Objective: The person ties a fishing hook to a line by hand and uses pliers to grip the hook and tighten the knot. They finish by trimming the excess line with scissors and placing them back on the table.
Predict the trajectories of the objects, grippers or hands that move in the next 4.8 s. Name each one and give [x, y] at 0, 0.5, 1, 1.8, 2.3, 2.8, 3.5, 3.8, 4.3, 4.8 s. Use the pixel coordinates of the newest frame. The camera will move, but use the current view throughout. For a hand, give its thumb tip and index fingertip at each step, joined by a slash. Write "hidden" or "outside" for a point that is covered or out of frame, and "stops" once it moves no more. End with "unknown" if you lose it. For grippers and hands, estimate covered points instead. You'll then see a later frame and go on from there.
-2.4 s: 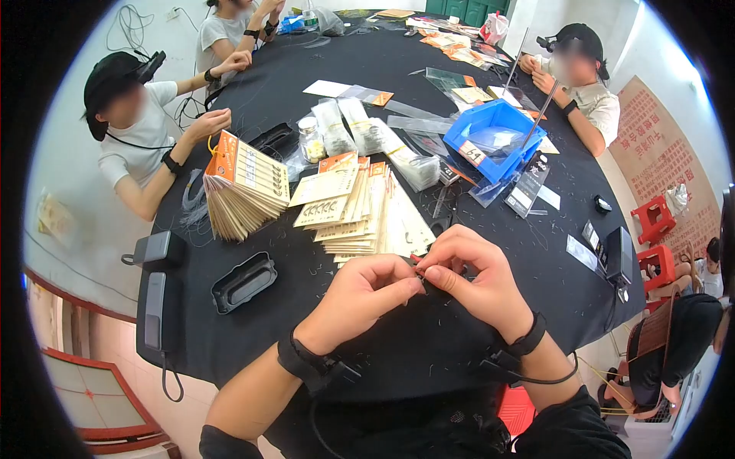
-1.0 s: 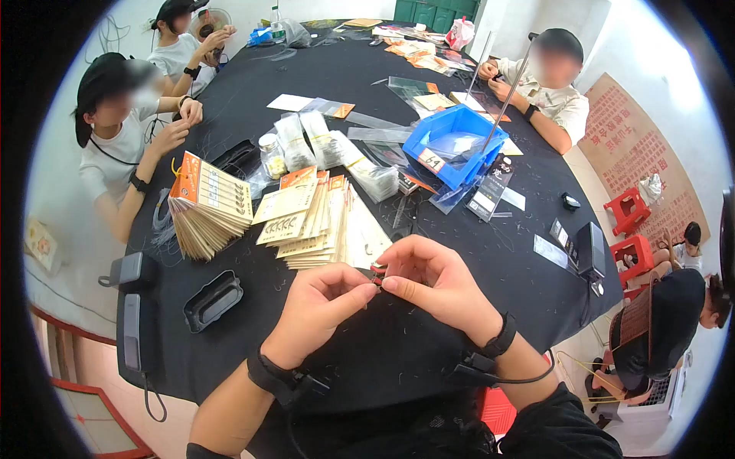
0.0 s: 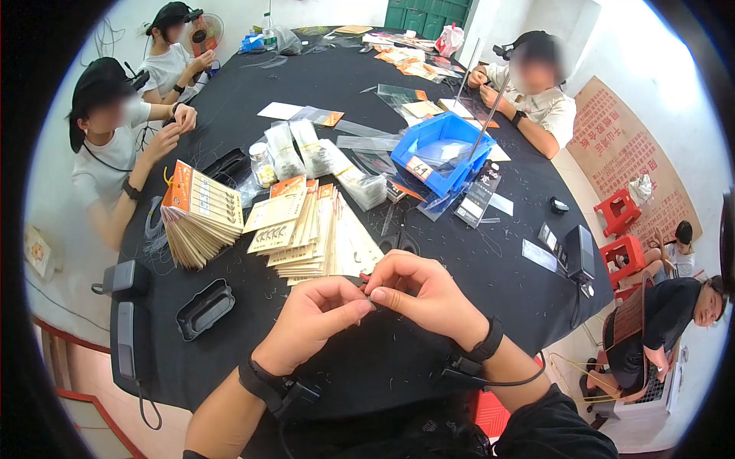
left hand: [367, 306]/[367, 308] [362, 299]/[364, 304] [359, 297]/[359, 304] [357, 295]/[360, 297] [358, 296]/[361, 298] [359, 297]/[361, 298] [361, 302]/[362, 306] [361, 303]/[361, 308] [361, 310]/[359, 316] [362, 315]/[358, 320]
right hand: [373, 295]/[374, 291] [374, 292]/[375, 290] [373, 292]/[374, 288] [376, 286]/[375, 282] [377, 286]/[375, 281] [374, 293]/[376, 288] [378, 294]/[381, 284] [379, 298]/[377, 287] [381, 307]/[379, 304] [380, 311]/[382, 311]

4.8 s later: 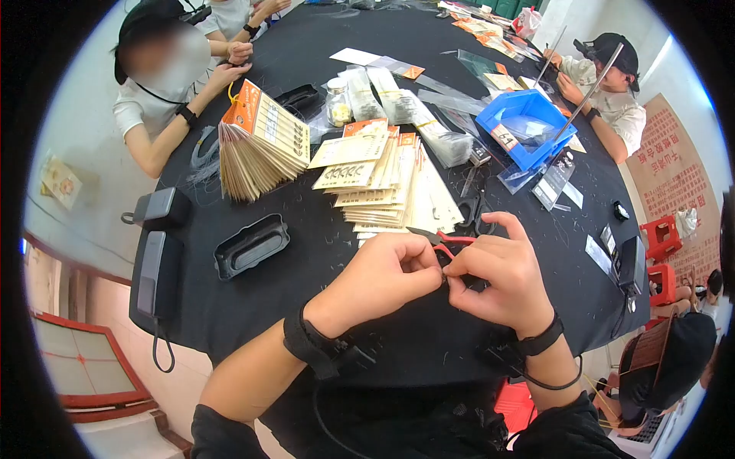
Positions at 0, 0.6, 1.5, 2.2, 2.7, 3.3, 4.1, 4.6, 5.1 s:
small metal fishing hook with thin line: [443, 272] [442, 276] [442, 258] [453, 261] stops
left hand: [437, 277]/[431, 281] [435, 281]/[428, 285] [437, 255]/[435, 260] [446, 267]/[443, 272] [449, 268]/[443, 273] [445, 271]/[443, 274] stops
right hand: [459, 276]/[465, 275] [458, 274]/[464, 272] [450, 271]/[459, 247] [461, 259]/[468, 255] [458, 264]/[466, 255] [461, 266]/[465, 255] [463, 267]/[471, 262] [463, 267]/[469, 263] [472, 249]/[480, 241]

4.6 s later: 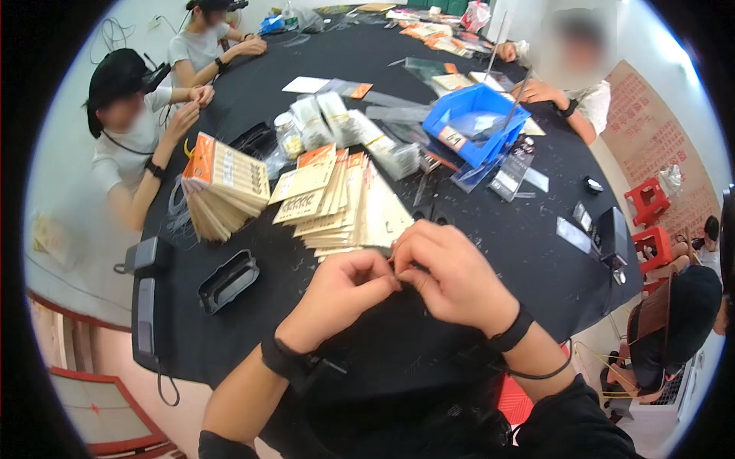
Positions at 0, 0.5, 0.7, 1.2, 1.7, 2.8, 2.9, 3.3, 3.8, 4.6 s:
small metal fishing hook with thin line: [396, 278] [398, 274] [396, 266] [394, 263] [395, 261] [390, 261] [390, 262] [390, 263] [392, 268] [394, 268]
left hand: [396, 282]/[394, 286] [393, 282]/[393, 284] [391, 275]/[391, 278] [389, 270]/[390, 272] [387, 267]/[391, 267] [386, 268]/[386, 271] [385, 267]/[386, 272] [388, 270]/[388, 274] [389, 276]/[389, 277] [385, 269]/[382, 274]
right hand: [411, 275]/[414, 270] [417, 256]/[421, 248] [413, 257]/[416, 247] [414, 259]/[416, 251] [415, 259]/[417, 252] [416, 263]/[414, 254] [415, 264]/[413, 255] [414, 265]/[412, 256] stops

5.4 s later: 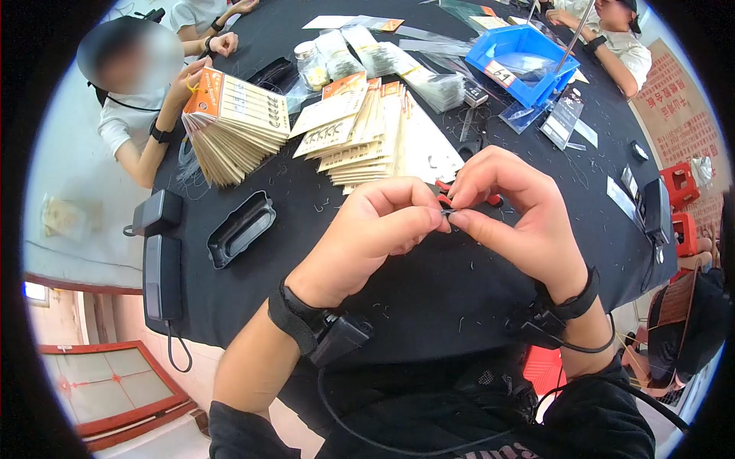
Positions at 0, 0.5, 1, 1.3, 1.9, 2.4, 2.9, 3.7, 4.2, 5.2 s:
left hand: [437, 212]/[430, 219] [444, 219]/[440, 224] [441, 210]/[439, 220] [439, 210]/[434, 222] [438, 213]/[431, 224] [443, 219]/[436, 230] [439, 213]/[433, 227] [437, 220]/[435, 229] [440, 226]/[436, 233] [438, 213]/[438, 218]

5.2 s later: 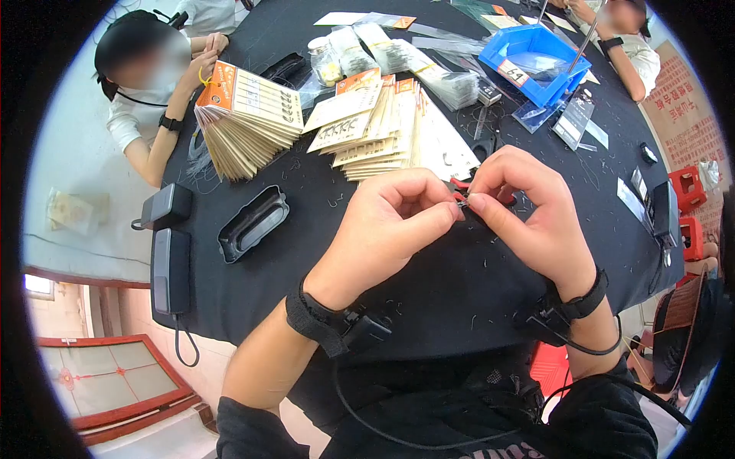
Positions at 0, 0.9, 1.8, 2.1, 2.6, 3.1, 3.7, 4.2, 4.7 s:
small metal fishing hook with thin line: [462, 205] [461, 208] [460, 212] [459, 217] [459, 223] [458, 225] [459, 220] [461, 210] [470, 220]
left hand: [455, 210]/[454, 215] [453, 217]/[449, 220] [450, 217]/[448, 221] [451, 223]/[449, 226] [450, 229]/[448, 232] [448, 231]/[445, 236] [452, 224]/[449, 230] [451, 208]/[447, 211] [461, 222]/[454, 225]
right hand: [479, 202]/[486, 195] [482, 206]/[490, 199] [483, 212]/[482, 202] [481, 218]/[483, 209] [479, 222]/[481, 217] [479, 223]/[481, 218] [480, 216]/[487, 203] [477, 226]/[481, 203] [479, 227]/[486, 215]

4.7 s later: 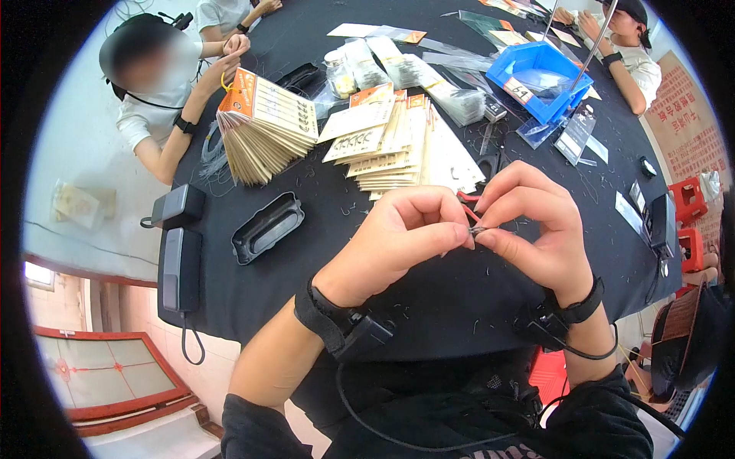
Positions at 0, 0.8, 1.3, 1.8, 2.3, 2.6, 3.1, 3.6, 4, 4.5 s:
small metal fishing hook with thin line: [475, 231] [479, 242] [480, 244] [481, 247] [479, 245] [481, 247] [481, 244] [476, 239] [471, 234] [471, 235]
left hand: [468, 232]/[462, 234] [472, 247]/[464, 255] [470, 250]/[462, 257] [471, 250]/[463, 256] [470, 247]/[463, 253] [473, 253]/[469, 260] [473, 249]/[467, 260] [466, 244]/[461, 254] stops
right hand: [484, 237]/[491, 226] [484, 251]/[492, 233] [485, 256]/[488, 233] [485, 252]/[494, 235] [483, 253]/[495, 233] [482, 248]/[497, 235] [482, 247]/[495, 231] [481, 251]/[487, 225] [484, 239]/[489, 224] [480, 238]/[488, 226]

